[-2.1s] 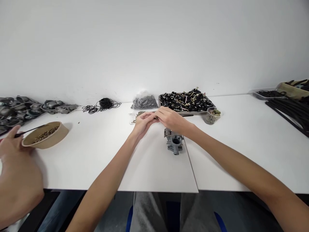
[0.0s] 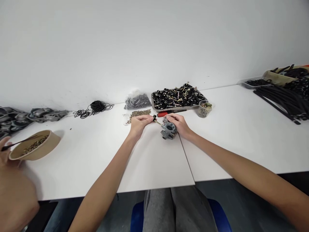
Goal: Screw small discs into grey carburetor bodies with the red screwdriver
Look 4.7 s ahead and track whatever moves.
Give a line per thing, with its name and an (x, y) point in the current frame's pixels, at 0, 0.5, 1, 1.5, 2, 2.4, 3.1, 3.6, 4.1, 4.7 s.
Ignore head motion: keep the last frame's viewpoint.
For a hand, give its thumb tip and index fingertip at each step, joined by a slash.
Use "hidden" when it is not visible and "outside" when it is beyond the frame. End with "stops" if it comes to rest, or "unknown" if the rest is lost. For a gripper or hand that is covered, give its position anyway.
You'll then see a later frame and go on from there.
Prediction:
grey carburetor body: (168, 130) (169, 128) (169, 129) (168, 129) (168, 128) (168, 128) (169, 129) (170, 138) stops
red-handled screwdriver: (168, 113) (168, 113) (168, 113) (168, 113) (168, 113) (168, 113) (168, 113) (169, 112) (168, 118) (129, 110)
brass shaft with black lever: (156, 119) (156, 119) (162, 127) (161, 128) (161, 127) (162, 126) (162, 126) (162, 139) stops
left hand: (154, 117)/(151, 117) (156, 117)/(154, 117) (161, 123)/(160, 126) (160, 127)/(160, 128) (160, 126)/(159, 126) (161, 125)/(160, 124) (159, 122)/(159, 122) (163, 118)/(165, 116) (165, 120)/(164, 119) (127, 104)/(128, 106)
right hand: (166, 117)/(164, 118) (167, 116)/(165, 116) (167, 118)/(164, 116) (165, 119)/(162, 117) (167, 117)/(164, 116) (166, 116)/(164, 115) (166, 117)/(164, 117) (174, 110)/(171, 113) (210, 104)/(206, 104) (209, 103)/(209, 104)

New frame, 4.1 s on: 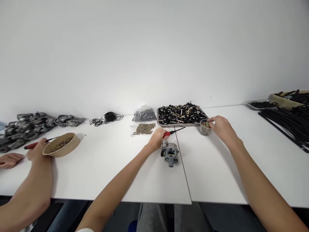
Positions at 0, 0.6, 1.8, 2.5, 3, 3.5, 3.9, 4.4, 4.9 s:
red-handled screwdriver: (170, 133) (137, 123) (135, 123) (135, 123) (135, 123) (134, 123) (134, 123) (143, 124) (151, 128)
small brass disc: hidden hidden (176, 136) (173, 144) (175, 142) (171, 153) stops
left hand: (168, 134)/(167, 134) (136, 118)/(136, 120) (134, 117)/(134, 120) (134, 117)/(133, 121) (133, 117)/(132, 121) (133, 117)/(132, 121) (133, 117)/(133, 121) (140, 118)/(141, 121) (148, 121)/(150, 124)
right hand: (211, 123)/(208, 122) (210, 123)/(210, 123) (176, 136)/(176, 134) (173, 147)/(172, 143) (175, 142)/(175, 140) (170, 151)/(170, 151) (171, 151)/(166, 144) (174, 139)/(173, 136) (171, 141)/(171, 138)

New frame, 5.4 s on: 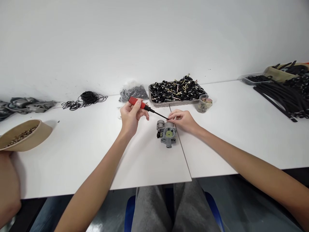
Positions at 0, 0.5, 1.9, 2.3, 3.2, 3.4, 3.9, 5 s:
red-handled screwdriver: (145, 107) (167, 88) (159, 90) (158, 89) (163, 94) (166, 99) (168, 102) (175, 100)
left hand: (142, 100)/(143, 102) (174, 82)/(175, 72) (166, 86)/(170, 61) (166, 85)/(173, 60) (170, 94)/(178, 70) (175, 98)/(178, 76) (177, 102)/(183, 80) (188, 88)/(195, 80)
right hand: (167, 121)/(168, 121) (172, 121)/(174, 118) (167, 144)/(159, 128) (169, 134)/(168, 130) (164, 145)/(156, 134) (164, 145)/(157, 135) (163, 145)/(157, 134) (165, 143)/(157, 134)

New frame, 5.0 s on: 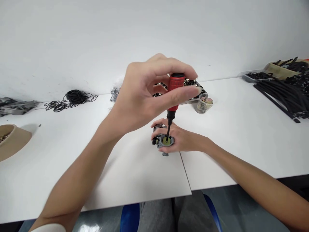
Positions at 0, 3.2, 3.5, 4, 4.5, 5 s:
left hand: (191, 89)/(200, 78) (196, 100)/(192, 64) (203, 102)/(193, 79) (189, 89)/(191, 77) (194, 99)/(192, 80) (189, 90)/(185, 75)

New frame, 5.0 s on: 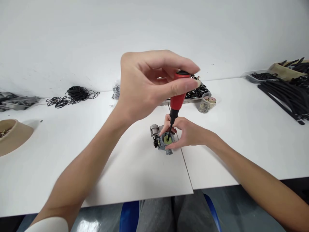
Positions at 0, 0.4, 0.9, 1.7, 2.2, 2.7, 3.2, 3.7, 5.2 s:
grey carburetor body: (164, 139) (164, 139) (165, 138) (167, 138) (169, 140) (172, 142) stops
red-handled screwdriver: (176, 106) (178, 107) (179, 107) (171, 109) (182, 106) (192, 116) (177, 109) (194, 105) (194, 118)
brass shaft with black lever: (156, 142) (156, 142) (157, 141) (157, 141) (160, 144) (162, 146) stops
small brass disc: (168, 140) (167, 140) (168, 139) (169, 140) (173, 141) (176, 143) stops
left hand: (198, 85)/(194, 70) (205, 90)/(204, 75) (206, 93)/(205, 77) (204, 66)/(203, 81) (216, 84)/(184, 95) (251, 120)/(211, 111) (217, 57)/(194, 66) (246, 82)/(226, 73) unknown

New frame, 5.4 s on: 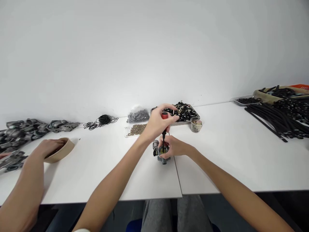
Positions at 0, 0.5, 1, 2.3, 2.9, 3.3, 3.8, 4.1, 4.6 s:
grey carburetor body: (162, 151) (162, 152) (162, 151) (163, 151) (163, 151) (161, 150) (179, 150) (224, 129) (249, 119)
red-handled screwdriver: (164, 129) (157, 131) (158, 132) (158, 133) (158, 128) (135, 136) (137, 139) stops
left hand: (181, 117)/(176, 113) (168, 116)/(164, 115) (170, 118)/(166, 117) (170, 123)/(167, 122) (168, 111)/(167, 110) (129, 124)/(125, 128) (133, 127)/(129, 131) (136, 127)/(132, 130) (136, 128)/(133, 130)
right hand: (161, 157)/(161, 149) (161, 157)/(163, 148) (162, 158)/(161, 148) (163, 157)/(162, 149) (162, 156)/(161, 148) (161, 157)/(161, 147) (181, 154)/(180, 146) (229, 132)/(226, 125) (254, 120)/(253, 115)

